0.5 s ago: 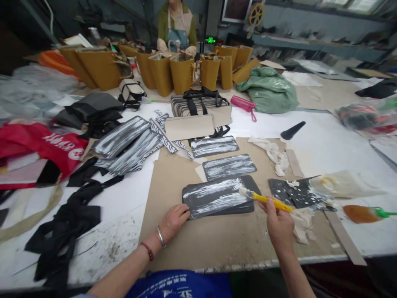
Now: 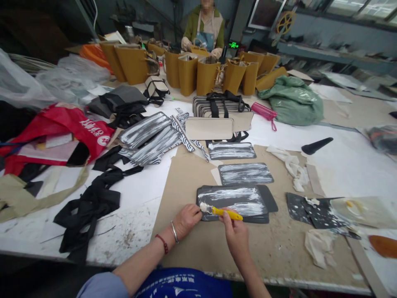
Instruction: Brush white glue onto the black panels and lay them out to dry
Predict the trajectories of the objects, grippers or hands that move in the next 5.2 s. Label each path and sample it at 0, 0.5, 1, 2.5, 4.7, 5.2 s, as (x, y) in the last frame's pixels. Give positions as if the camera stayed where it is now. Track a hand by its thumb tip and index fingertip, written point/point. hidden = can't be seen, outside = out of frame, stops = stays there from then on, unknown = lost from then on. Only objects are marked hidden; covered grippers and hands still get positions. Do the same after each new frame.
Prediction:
yellow-handled glue brush: (221, 212) (258, 213) (211, 216) (271, 213) hidden (297, 223)
black rectangular panel: (231, 204) (231, 204) (231, 204) (234, 206) (58, 194) hidden
left hand: (201, 215)/(200, 217) (201, 214)/(200, 217) (201, 215)/(199, 217) (198, 221)/(202, 221) (12, 240)/(3, 243) unknown
right hand: (226, 212)/(223, 210) (259, 213)/(257, 213) (215, 222)/(210, 212) (279, 213)/(270, 212) unknown

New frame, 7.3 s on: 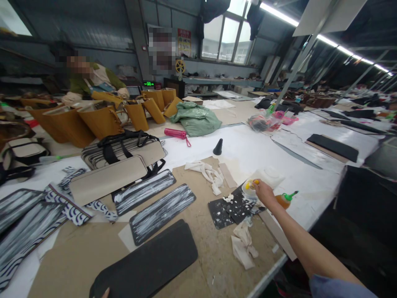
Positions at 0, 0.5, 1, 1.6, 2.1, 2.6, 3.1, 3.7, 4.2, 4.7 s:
yellow-handled glue brush: (253, 184) (264, 188) (253, 222) (114, 283) (169, 249) (163, 266) (155, 288) (203, 255) (178, 257) outside
right hand: (254, 184)/(253, 184) (269, 185)/(268, 189) (252, 217)/(248, 213) (114, 277)/(127, 270) (170, 245)/(174, 245) unknown

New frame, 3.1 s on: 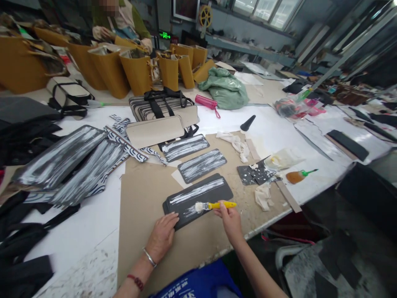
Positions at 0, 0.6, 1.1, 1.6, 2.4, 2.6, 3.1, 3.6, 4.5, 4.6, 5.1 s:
yellow-handled glue brush: (215, 205) (250, 193) (234, 190) (214, 211) (195, 219) (201, 215) (225, 201) (213, 196) (245, 182) (245, 184) (245, 198)
left hand: (171, 226)/(179, 221) (179, 228)/(180, 220) stops
right hand: (221, 203)/(219, 203) (252, 194)/(248, 193) (235, 196)/(231, 189) (216, 216)/(211, 207) (198, 223)/(194, 218) (204, 217)/(202, 213) (225, 202)/(225, 201) (213, 196)/(212, 196) (246, 180)/(242, 186) (247, 182)/(242, 187) (249, 198)/(245, 200)

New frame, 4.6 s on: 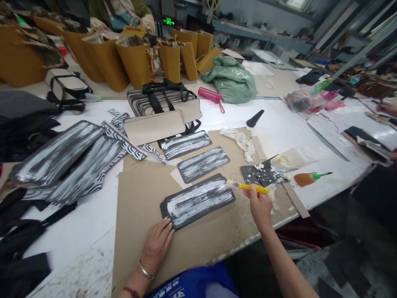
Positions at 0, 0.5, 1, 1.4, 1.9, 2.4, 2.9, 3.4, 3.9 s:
yellow-handled glue brush: (247, 187) (248, 202) (252, 191) (228, 195) (227, 196) (227, 196) (200, 203) (197, 205) (198, 218)
left hand: (171, 231)/(172, 225) (172, 232)/(174, 225) (172, 232)/(175, 225) (171, 231)/(174, 224) (168, 202)/(170, 198) (170, 205)/(171, 206) (170, 214)/(165, 216) (172, 219)/(169, 222) (170, 222)/(169, 222)
right hand: (250, 185)/(245, 190) (252, 203)/(248, 203) (255, 190)/(249, 193) (231, 193)/(226, 195) (231, 194)/(226, 195) (232, 196)/(227, 195) (204, 202)/(201, 200) (199, 204)/(197, 202) (201, 215)/(200, 213)

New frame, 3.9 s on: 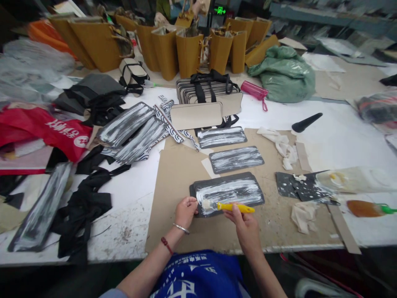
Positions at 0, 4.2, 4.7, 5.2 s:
yellow-handled glue brush: (228, 207) (377, 186) outside (287, 211)
black rectangular panel: (228, 195) (272, 128) stops
right hand: (233, 205)/(229, 204) outside/(386, 189) (387, 221)/(375, 221) (301, 217)/(290, 212)

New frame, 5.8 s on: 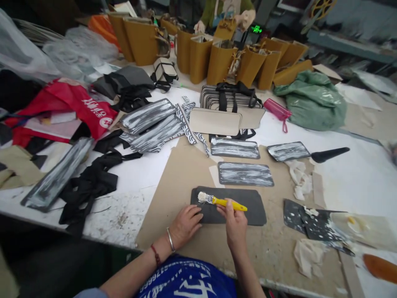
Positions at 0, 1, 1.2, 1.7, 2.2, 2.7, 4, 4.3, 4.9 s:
yellow-handled glue brush: (222, 202) (286, 216) (268, 221) (231, 219) (290, 229) (270, 220) (206, 219) (222, 220) (227, 211)
left hand: (199, 224)/(203, 217) (200, 220)/(204, 216) (200, 219)/(204, 216) (197, 217)/(201, 215) stops
right hand: (229, 201)/(226, 200) (292, 217)/(283, 216) (276, 224)/(269, 220) (239, 220)/(235, 217) (299, 231)/(290, 231) (270, 226)/(267, 216) (210, 228)/(203, 216) (225, 227)/(222, 219) (238, 211)/(233, 209)

